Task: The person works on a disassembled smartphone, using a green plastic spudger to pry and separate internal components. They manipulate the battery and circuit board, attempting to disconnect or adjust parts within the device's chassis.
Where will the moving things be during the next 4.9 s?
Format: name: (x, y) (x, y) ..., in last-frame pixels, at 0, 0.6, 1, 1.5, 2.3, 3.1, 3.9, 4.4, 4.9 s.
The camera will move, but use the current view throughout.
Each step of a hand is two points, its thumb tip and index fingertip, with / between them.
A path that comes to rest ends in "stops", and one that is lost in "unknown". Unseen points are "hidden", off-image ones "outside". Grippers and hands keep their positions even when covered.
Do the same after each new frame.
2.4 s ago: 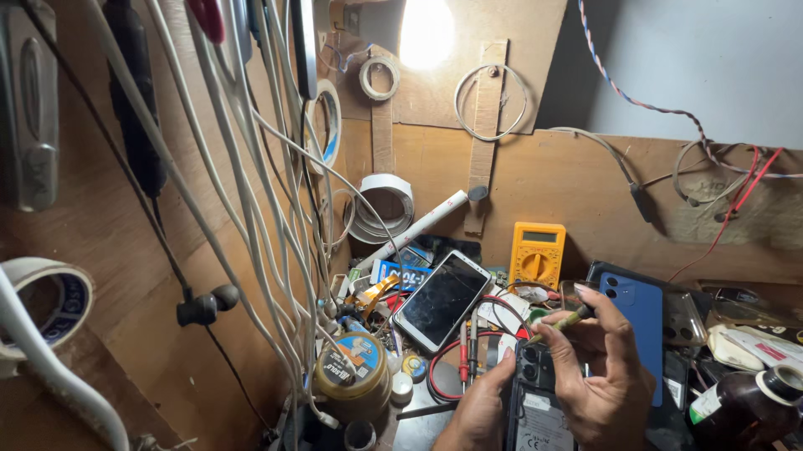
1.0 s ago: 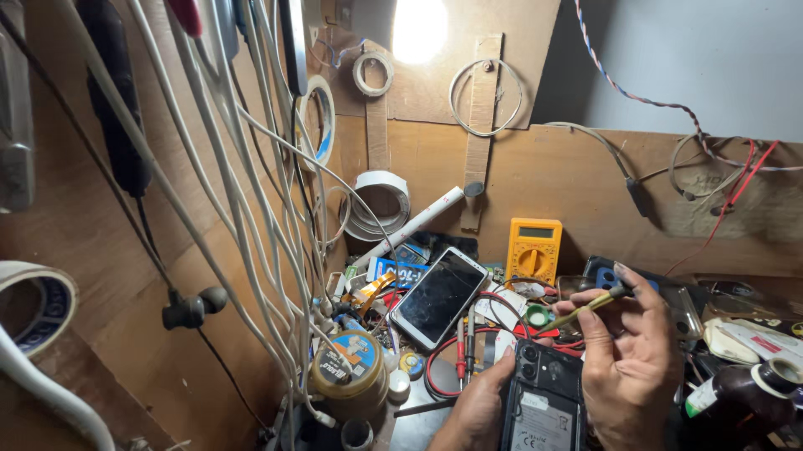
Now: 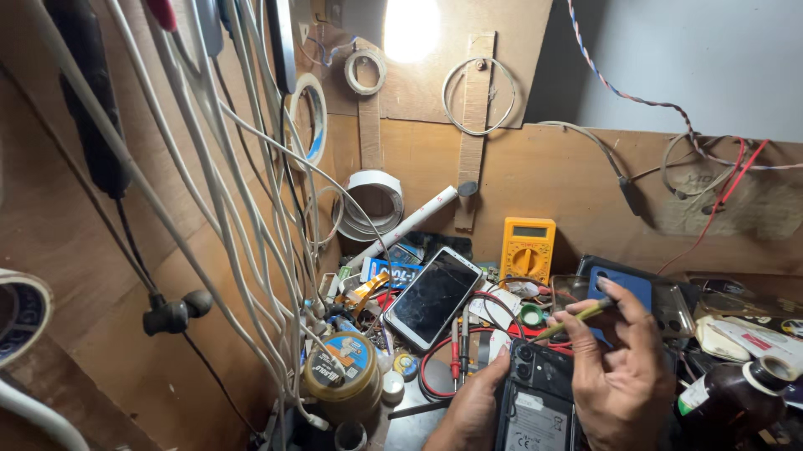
yellow-green precision screwdriver: (573, 319) (583, 320) (606, 317) (612, 334) (627, 366) (618, 400) (640, 364) (610, 339) (597, 340)
opened smartphone with exposed battery: (538, 417) (538, 415) (535, 414) (538, 409) (541, 417) (537, 421) (546, 442) (550, 449) outside
black plastic phone midframe: (542, 390) (542, 387) (537, 387) (534, 376) (538, 385) (534, 390) (545, 405) (550, 409) (553, 413)
left hand: (506, 351)/(538, 352) (504, 350)/(537, 353) (502, 344)/(559, 352) (489, 331)/(559, 351) (503, 342)/(565, 362) (502, 348)/(571, 377) (506, 356)/(575, 386) (515, 359)/(565, 380) (522, 365)/(565, 383)
right hand: (569, 321)/(606, 283) (574, 316)/(620, 288) (587, 320)/(657, 275) (588, 343)/(650, 294) (601, 367)/(662, 331) (596, 396)/(652, 365) (629, 365)/(691, 326) (598, 340)/(648, 301) (584, 337)/(632, 298)

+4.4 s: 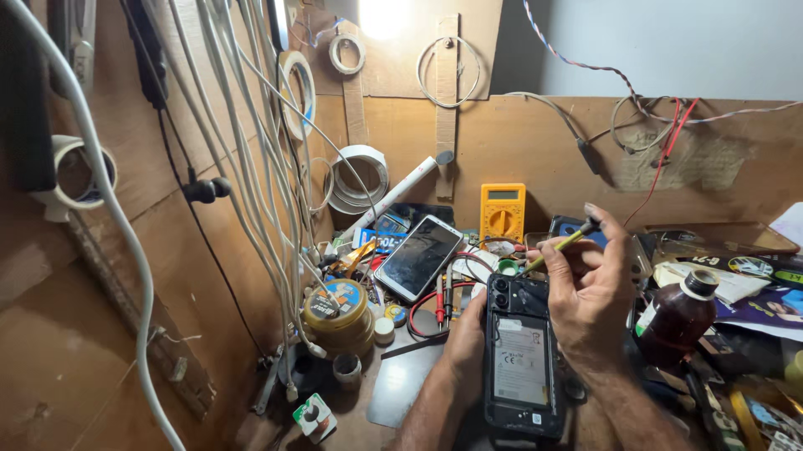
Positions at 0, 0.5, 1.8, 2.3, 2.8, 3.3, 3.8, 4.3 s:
yellow-green precision screwdriver: (560, 246) (549, 247) (519, 244) (527, 243) (586, 242) hidden hidden hidden
opened smartphone with exposed battery: (521, 357) (524, 359) (517, 357) (517, 361) (515, 354) (519, 349) (524, 343) (534, 334)
left hand: (489, 287)/(531, 298) (495, 290)/(532, 301) (488, 290)/(529, 304) (487, 292)/(536, 314) (479, 286)/(540, 306) (473, 285)/(528, 297) (477, 291)/(520, 292) (489, 290)/(529, 290)
right hand: (550, 248)/(587, 210) (538, 246)/(574, 208) (506, 250)/(528, 204) (525, 246)/(546, 195) (585, 259)/(604, 206) (568, 318)/(578, 288) (506, 377)/(553, 309) (522, 365)/(573, 302)

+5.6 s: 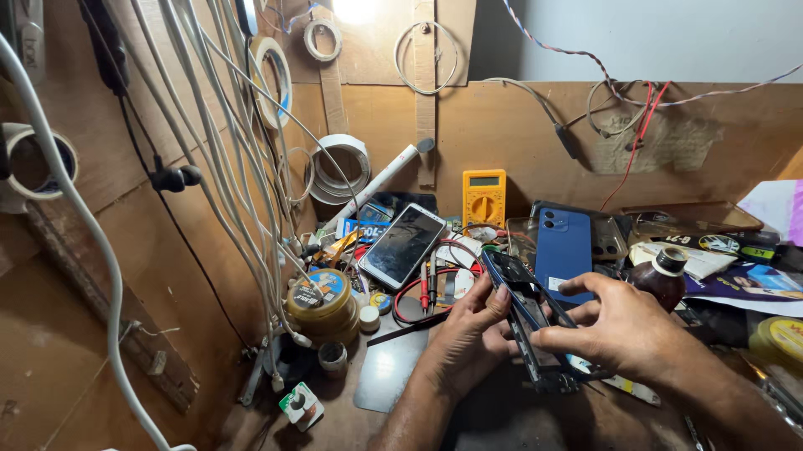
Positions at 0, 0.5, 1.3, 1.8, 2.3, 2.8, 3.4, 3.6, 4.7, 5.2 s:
opened smartphone with exposed battery: (521, 326) (536, 327) (512, 318) (512, 323) (484, 326) (494, 330) (500, 331) (503, 335) (510, 339) (510, 337)
black plastic phone midframe: (540, 304) (543, 293) (539, 289) (551, 287) (552, 305) (558, 309) (553, 290) stops
left hand: (502, 288)/(516, 268) (507, 289)/(521, 268) (465, 274)/(522, 281) (464, 275)/(525, 283) (445, 268)/(481, 279) (461, 272)/(492, 280) (466, 273)/(498, 282) (471, 275)/(504, 286) (472, 276)/(508, 287) (458, 274)/(507, 276)
right hand: (541, 337)/(563, 296) (547, 321)/(571, 288) (540, 320)/(557, 295) (537, 334)/(579, 300) (530, 349)/(592, 301) (533, 354)/(592, 298) (549, 336)/(596, 295) (535, 319)/(561, 292) (528, 328)/(546, 304) (536, 329)/(551, 304)

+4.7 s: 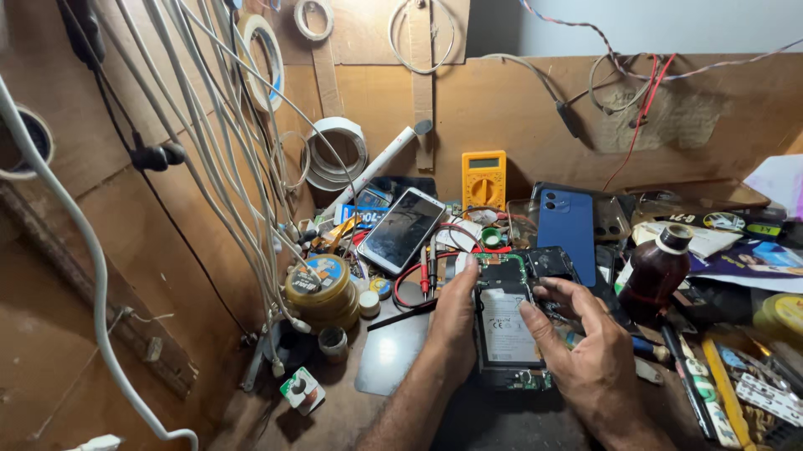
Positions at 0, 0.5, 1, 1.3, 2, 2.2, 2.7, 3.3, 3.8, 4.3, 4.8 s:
opened smartphone with exposed battery: (508, 322) (507, 320) (508, 313) (508, 312) (504, 304) (503, 305) (506, 306) (508, 313) stops
left hand: (469, 260)/(505, 270) (455, 258)/(504, 259) (439, 255)/(502, 254) (432, 255)/(499, 246) (426, 252)/(497, 245) (426, 253)/(494, 245) (499, 291)/(499, 262) (493, 269)/(502, 263) (449, 257)/(498, 256) stops
right hand: (525, 310)/(544, 286) (534, 311)/(548, 285) (529, 315)/(546, 286) (520, 320)/(544, 292) (528, 324)/(551, 291) (533, 318)/(554, 292) (526, 318)/(545, 296) (532, 320)/(548, 300) (516, 292)/(524, 276) (518, 299)/(521, 281) (509, 288)/(504, 276)

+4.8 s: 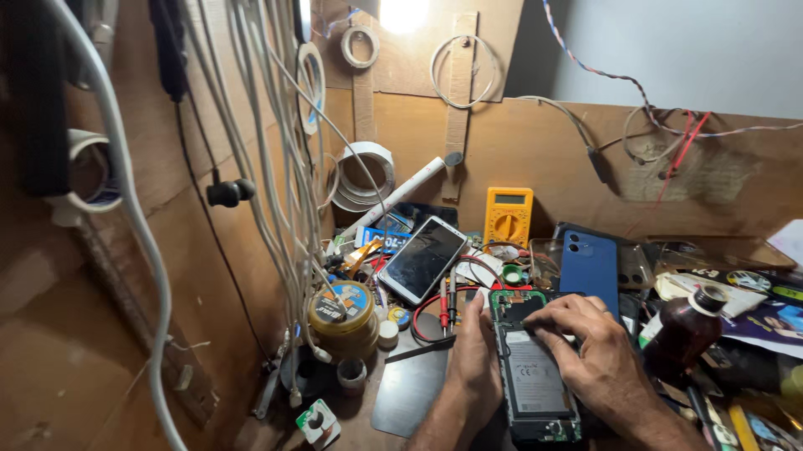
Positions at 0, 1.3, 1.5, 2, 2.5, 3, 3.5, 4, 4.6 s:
opened smartphone with exposed battery: (533, 366) (537, 371) (536, 374) (536, 376) (535, 376) (536, 378) (533, 376) (532, 355) (551, 356)
left hand: (476, 296)/(521, 298) (477, 297)/(524, 299) (481, 297)/(529, 302) (480, 298)/(528, 304) (482, 300)/(529, 307) (483, 301)/(525, 302) (483, 301)/(529, 310) (497, 299)/(530, 304) (544, 354)/(537, 320)
right hand: (538, 336)/(533, 323) (540, 360)/(538, 341) (538, 360)/(538, 344) (533, 354)/(541, 338) (559, 367)/(541, 342) (564, 367)/(537, 341) (546, 343)/(544, 326) (555, 354)/(551, 349) (582, 343)/(590, 330)

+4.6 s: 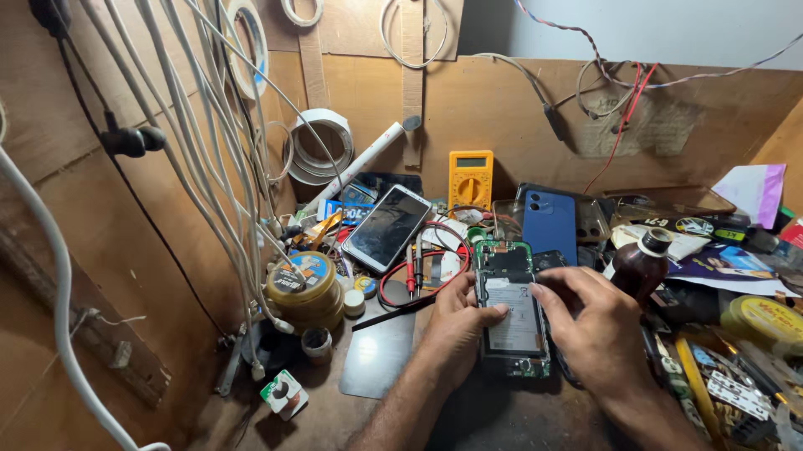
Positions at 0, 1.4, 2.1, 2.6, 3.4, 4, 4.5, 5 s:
right hand: (538, 293)/(545, 280) (516, 299)/(507, 276) (525, 300)/(510, 280) (541, 264)/(542, 250) (538, 297)/(519, 270) (530, 269)/(533, 256) (530, 277)/(538, 269) (532, 287)/(537, 279)

